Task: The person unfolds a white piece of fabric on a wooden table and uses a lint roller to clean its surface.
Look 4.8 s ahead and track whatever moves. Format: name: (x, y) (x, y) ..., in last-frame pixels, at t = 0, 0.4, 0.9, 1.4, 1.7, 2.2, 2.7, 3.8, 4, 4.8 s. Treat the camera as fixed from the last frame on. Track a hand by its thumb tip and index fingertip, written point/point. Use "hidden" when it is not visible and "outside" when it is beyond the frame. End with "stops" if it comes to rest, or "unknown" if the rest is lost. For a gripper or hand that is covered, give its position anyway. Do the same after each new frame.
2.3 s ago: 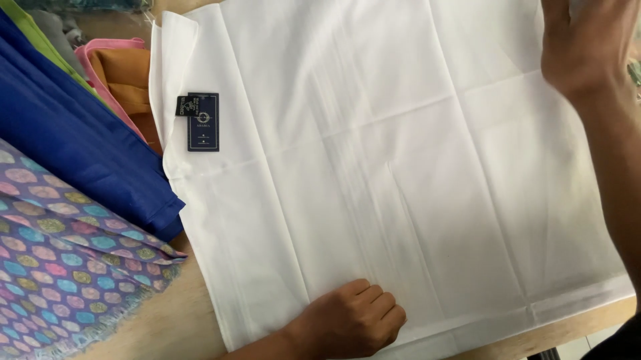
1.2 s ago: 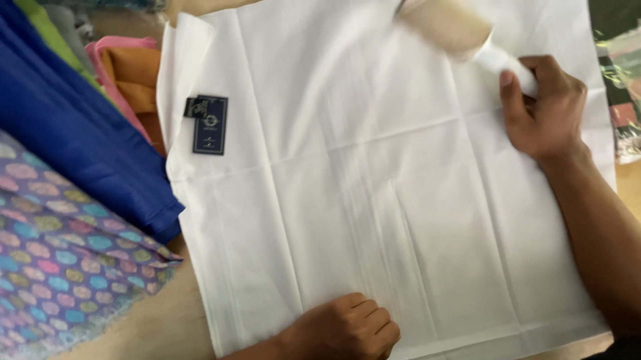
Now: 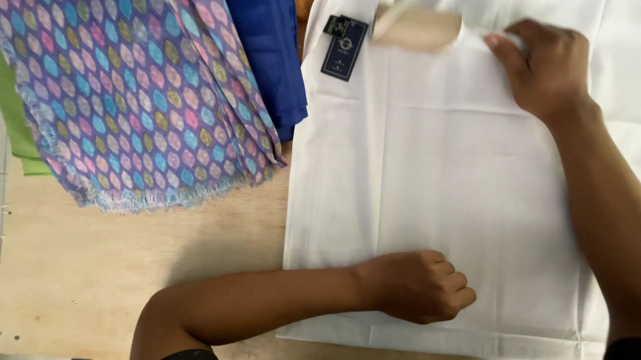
lint roller with white handle: (441, 33) (427, 11) (450, 6) (464, 30) (471, 42) (587, 76) outside outside outside (534, 146)
left hand: (440, 283)/(431, 301) (440, 283)/(433, 302) (444, 286)/(431, 301) (456, 296)/(436, 303) (459, 301)/(434, 305) (459, 300)/(435, 304) (462, 294)/(439, 301) (462, 293)/(439, 301) (465, 295)/(438, 301) (468, 297)/(441, 301)
right hand: (492, 33)/(507, 40) outside/(527, 35) outside/(552, 30) outside/(578, 14) (563, 25)/(565, 71) (613, 108)/outside outside outside outside (607, 181)/(619, 167)

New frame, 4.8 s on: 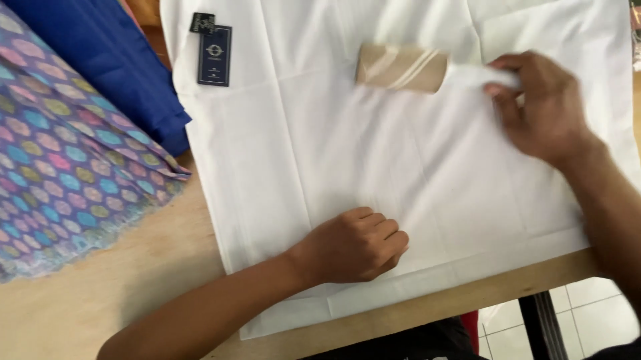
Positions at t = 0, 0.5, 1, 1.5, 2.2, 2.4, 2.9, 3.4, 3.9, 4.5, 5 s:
lint roller with white handle: (426, 71) (431, 82) (440, 119) (420, 137) (432, 202) (405, 165) (360, 243) (356, 223) (332, 242) (323, 274) (325, 274)
left hand: (399, 239)/(376, 251) (304, 120)/(302, 139) (287, 116)/(290, 122) (279, 115)/(285, 118) (283, 124)/(289, 122) (282, 127)/(290, 125) (277, 124)/(285, 122) (276, 123)/(285, 123) (281, 122)/(288, 121) (286, 123)/(295, 118) (286, 121)/(295, 119)
right hand: (497, 81)/(506, 64) (505, 81)/(507, 96) (517, 98)/(504, 130) (481, 144)/(478, 130) (480, 148)/(482, 159) (471, 137)/(468, 159) (419, 207)/(419, 211) (423, 209)/(414, 207) (396, 239)/(395, 226) (373, 278)/(383, 250) (375, 275)/(394, 254)

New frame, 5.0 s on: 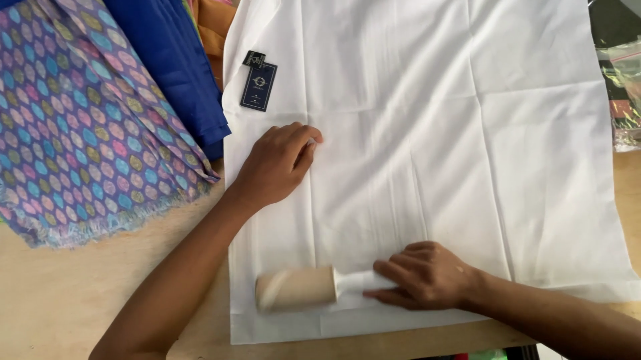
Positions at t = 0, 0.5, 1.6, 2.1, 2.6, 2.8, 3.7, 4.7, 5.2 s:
lint roller with white handle: (320, 286) (322, 291) (325, 335) (324, 328) (326, 320) (325, 271) (323, 290) (325, 297) (325, 270)
right hand: (367, 294)/(387, 277) (369, 295)/(391, 279) (370, 324)/(391, 293) (371, 320)/(388, 287) (373, 310)/(393, 281) (369, 283)/(389, 261) (371, 290)/(384, 266) (372, 297)/(389, 272) (369, 282)/(388, 262)

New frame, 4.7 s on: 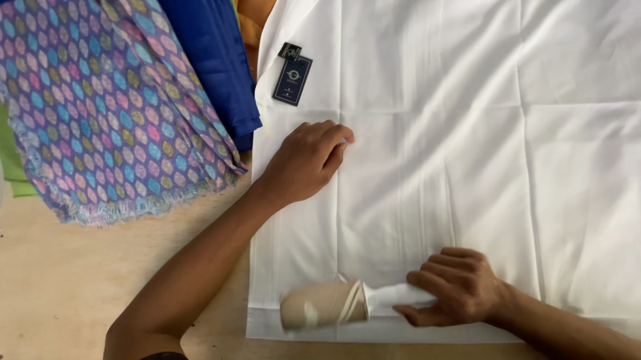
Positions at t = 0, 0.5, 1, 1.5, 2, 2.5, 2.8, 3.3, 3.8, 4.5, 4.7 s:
lint roller with white handle: (347, 302) (347, 274) (345, 272) (345, 278) (345, 287) (346, 302) (348, 272) (350, 263) (346, 276) (354, 296) (353, 303)
right hand: (395, 308)/(415, 284) (393, 291)/(413, 273) (392, 293)/(409, 273) (392, 292)/(408, 273) (391, 299)/(410, 279) (392, 305)/(409, 285) (394, 290)/(412, 272) (392, 282)/(417, 269) (391, 293)/(417, 277) (403, 306)/(426, 284) (400, 311)/(429, 293)

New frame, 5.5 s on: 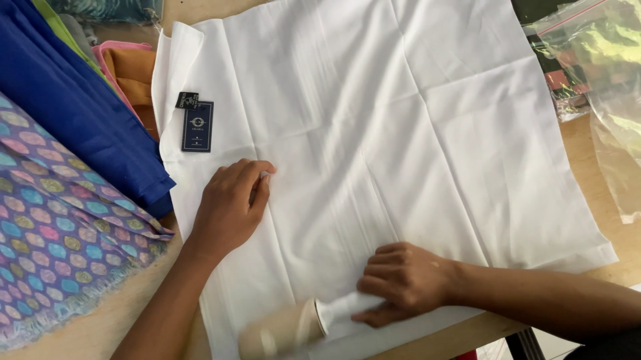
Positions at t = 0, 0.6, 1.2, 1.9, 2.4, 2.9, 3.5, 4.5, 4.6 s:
lint roller with white handle: (304, 322) (332, 347) (336, 246) (381, 172) (404, 254) (399, 218) (403, 280) (361, 224) (367, 273)
right hand: (352, 320)/(381, 294) (360, 340)/(378, 303) (395, 248)/(402, 220) (426, 174)/(433, 160) (448, 211)/(475, 236) (458, 194)/(475, 226) (443, 219)/(448, 236) (415, 192)/(420, 209) (407, 209)/(420, 226)

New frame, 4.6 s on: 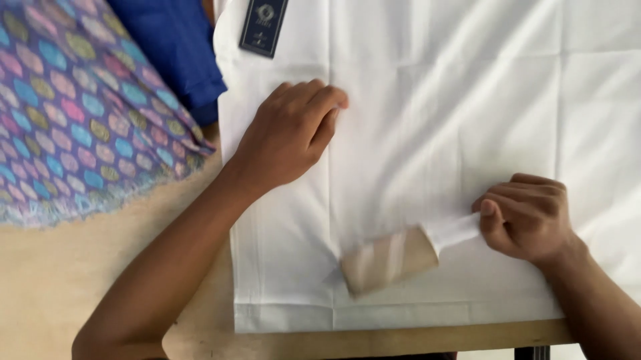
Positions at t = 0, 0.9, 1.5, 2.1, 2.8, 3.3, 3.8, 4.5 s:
lint roller with white handle: (414, 251) (418, 259) (437, 233) (445, 266) (424, 218) (424, 210) (424, 260) (412, 221)
left hand: (327, 109)/(338, 110) (342, 112)/(347, 100) (351, 169)/(314, 180) (350, 156)/(363, 113) (334, 112)/(323, 20) (345, 154)/(344, 55) (345, 174)/(348, 101) (353, 118)/(334, 137)
right hand: (494, 198)/(492, 217) (504, 201)/(509, 233) (559, 187)/(538, 227) (568, 213)/(545, 246) (520, 185)/(533, 222) (535, 186)/(513, 212) (518, 207)/(528, 236) (510, 202)/(509, 236)

